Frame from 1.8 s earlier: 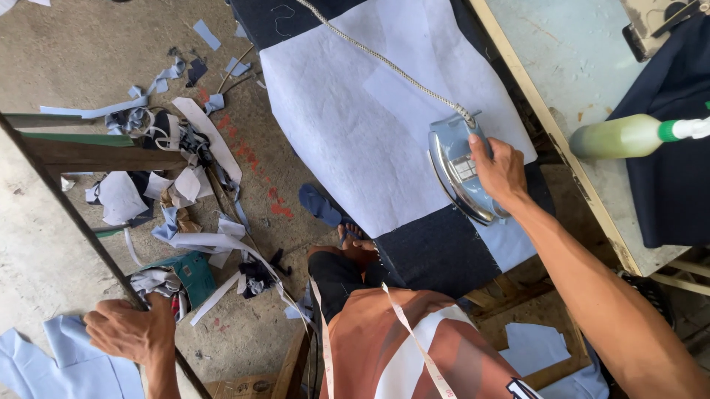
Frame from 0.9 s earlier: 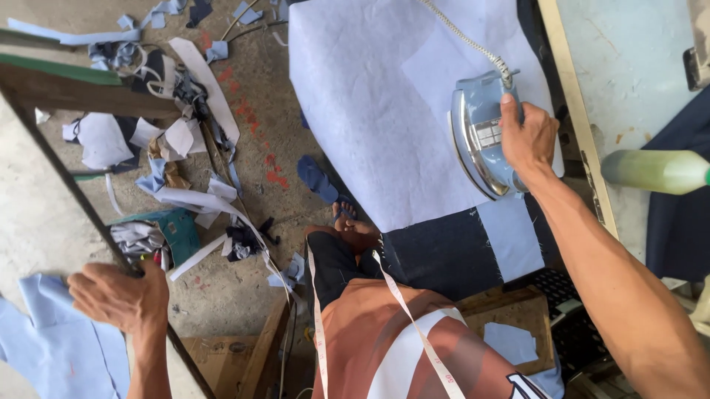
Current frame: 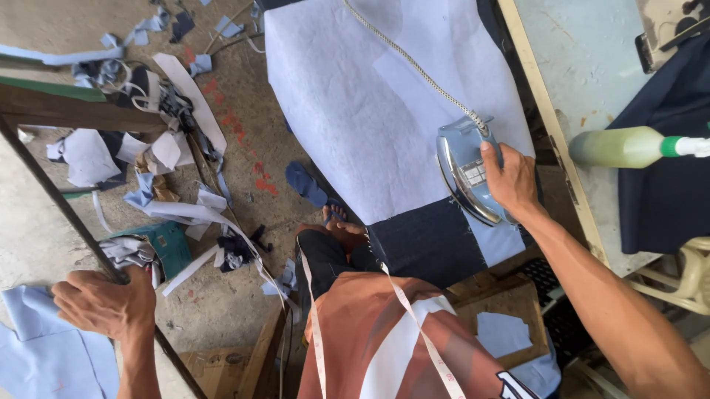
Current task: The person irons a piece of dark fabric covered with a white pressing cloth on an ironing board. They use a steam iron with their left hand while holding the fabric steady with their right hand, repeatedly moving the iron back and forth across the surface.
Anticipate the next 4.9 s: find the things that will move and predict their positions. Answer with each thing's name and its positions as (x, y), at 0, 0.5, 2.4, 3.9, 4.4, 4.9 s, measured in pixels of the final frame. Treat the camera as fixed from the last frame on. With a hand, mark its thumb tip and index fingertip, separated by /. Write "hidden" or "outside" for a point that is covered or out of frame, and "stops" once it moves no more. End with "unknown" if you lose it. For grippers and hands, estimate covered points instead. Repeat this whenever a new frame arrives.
blue and chrome corded iron: (474, 171) (453, 128) (473, 147) (454, 123) (450, 112) (453, 108)
spray bottle with yellow-green liquid: (626, 147) (626, 147) (626, 147) (541, 173) (615, 170) outside
left hand: (127, 278)/(96, 284) (128, 271)/(99, 282) (123, 272)/(102, 287) (445, 161)/(474, 139) (440, 134)/(444, 129) (453, 126)/(451, 128)
right hand: (483, 148)/(494, 173) (463, 96)/(476, 121) (477, 127)/(481, 153) (494, 217)/(503, 183) (608, 176)/(629, 168) outside

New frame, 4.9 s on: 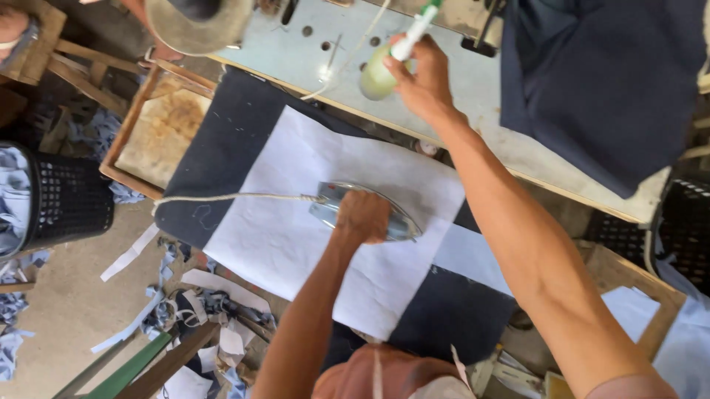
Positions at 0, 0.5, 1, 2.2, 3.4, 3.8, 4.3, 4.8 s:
blue and chrome corded iron: (364, 212) (355, 213) (367, 220) (409, 235) (368, 224) (408, 239) (414, 247) (342, 214)
spray bottle with yellow-green liquid: (386, 67) hidden hidden (265, 34) stops
left hand: (374, 225)/(375, 224) (372, 224)/(365, 216) (388, 228)/(385, 229) (415, 270)/(402, 252) (374, 257)/(361, 239) (419, 277)/(404, 258) (431, 287)/(415, 267) (350, 248)/(338, 233)
right hand: (384, 58)/(389, 43) (256, 8)/outside (358, 111)/(365, 92) (494, 306)/(502, 326) (491, 308)/(501, 329) (491, 306)/(501, 326) (488, 306)/(499, 329) (493, 304)/(511, 331)

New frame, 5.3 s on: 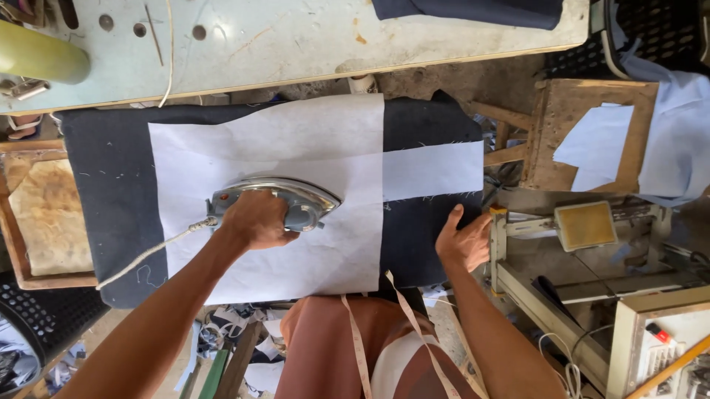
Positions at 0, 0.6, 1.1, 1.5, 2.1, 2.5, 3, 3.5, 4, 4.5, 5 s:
blue and chrome corded iron: (272, 206) (351, 198) (299, 202) (229, 202) (243, 208) (306, 207) (291, 205) (217, 193) (256, 196) (324, 201) (296, 210)
left hand: (297, 236)/(278, 226) (382, 226)/(361, 217) (324, 229)/(306, 221) (252, 226)/(231, 214) (280, 231)/(254, 219) (350, 229)/(321, 222) (327, 230)/(299, 223) (247, 215)/(219, 208) (286, 217)/(257, 212) (364, 223)/(335, 213) (329, 234)/(301, 228)
right hand: (458, 206)/(486, 216) (458, 206)/(477, 217) (458, 205)/(479, 218) (464, 206)/(482, 221) (470, 197)/(499, 206) (467, 202)/(487, 218) (468, 203)/(490, 218) (467, 205)/(478, 228) (462, 207)/(477, 225) stops

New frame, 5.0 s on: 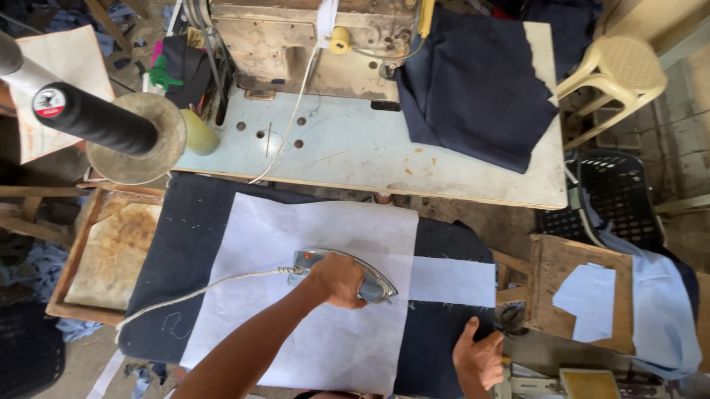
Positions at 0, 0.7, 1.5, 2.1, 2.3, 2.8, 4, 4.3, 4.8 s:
blue and chrome corded iron: (343, 277) (299, 255) (379, 248) (380, 284) (384, 273) (392, 248) (380, 266) (374, 277) (373, 268)
left hand: (366, 304)/(343, 294) (316, 279)/(297, 269) (410, 263)/(390, 253) (406, 311)/(388, 296) (407, 301)/(390, 286) (419, 267)/(397, 257) (402, 296)/(381, 280) (392, 308)/(376, 293) (390, 298)/(374, 284)

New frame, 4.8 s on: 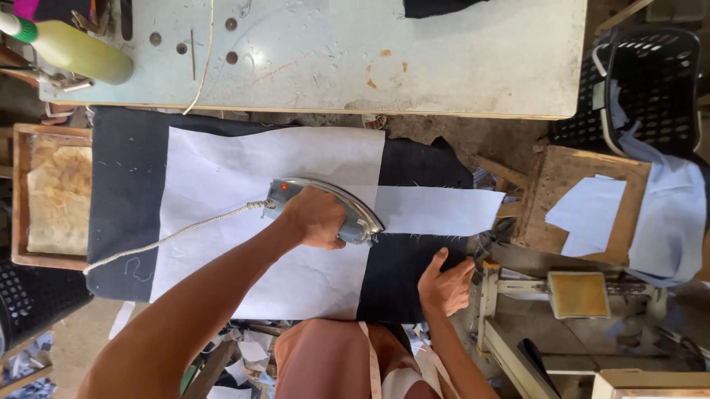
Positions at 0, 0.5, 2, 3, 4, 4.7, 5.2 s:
blue and chrome corded iron: (324, 212) (347, 191) (192, 228) (340, 224) (344, 202) (313, 207) (326, 213)
left hand: (342, 245)/(327, 229) (377, 218)/(360, 202) (219, 252)/(199, 240) (372, 220)/(352, 225) (372, 213)/(343, 208) (330, 237)/(309, 224) (344, 245)/(325, 231)
right hand: (443, 250)/(463, 262) (445, 253)/(460, 267) (317, 216)/(338, 182) (455, 251)/(466, 250) (458, 251)/(460, 258) stops

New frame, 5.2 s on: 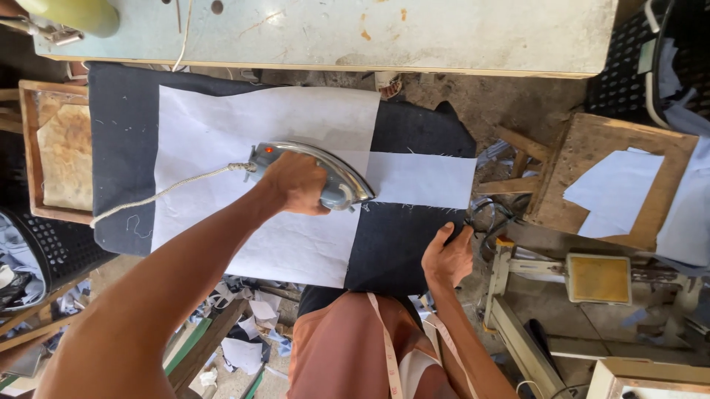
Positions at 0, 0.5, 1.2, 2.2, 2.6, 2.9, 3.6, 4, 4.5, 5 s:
blue and chrome corded iron: (311, 176) (318, 175) (324, 182) (329, 160) (324, 171) (319, 183) (322, 158) (250, 173) (169, 145) (184, 139)
left hand: (328, 210)/(310, 195) (338, 207)/(320, 191) (352, 214)/(337, 192) (355, 190)/(332, 174) (352, 200)/(329, 184) (342, 216)/(324, 201) (357, 185)/(337, 168) (269, 202)/(260, 187) (187, 170)/(178, 155) (208, 165)/(195, 148)
right hand: (452, 225)/(456, 234) (452, 223)/(461, 230) (445, 234)/(451, 229) (451, 224)/(460, 232) (453, 224)/(461, 231) (453, 223)/(458, 232) (452, 225)/(455, 235) (429, 234)/(449, 228) (303, 179)/(335, 150) (304, 180)/(334, 148)

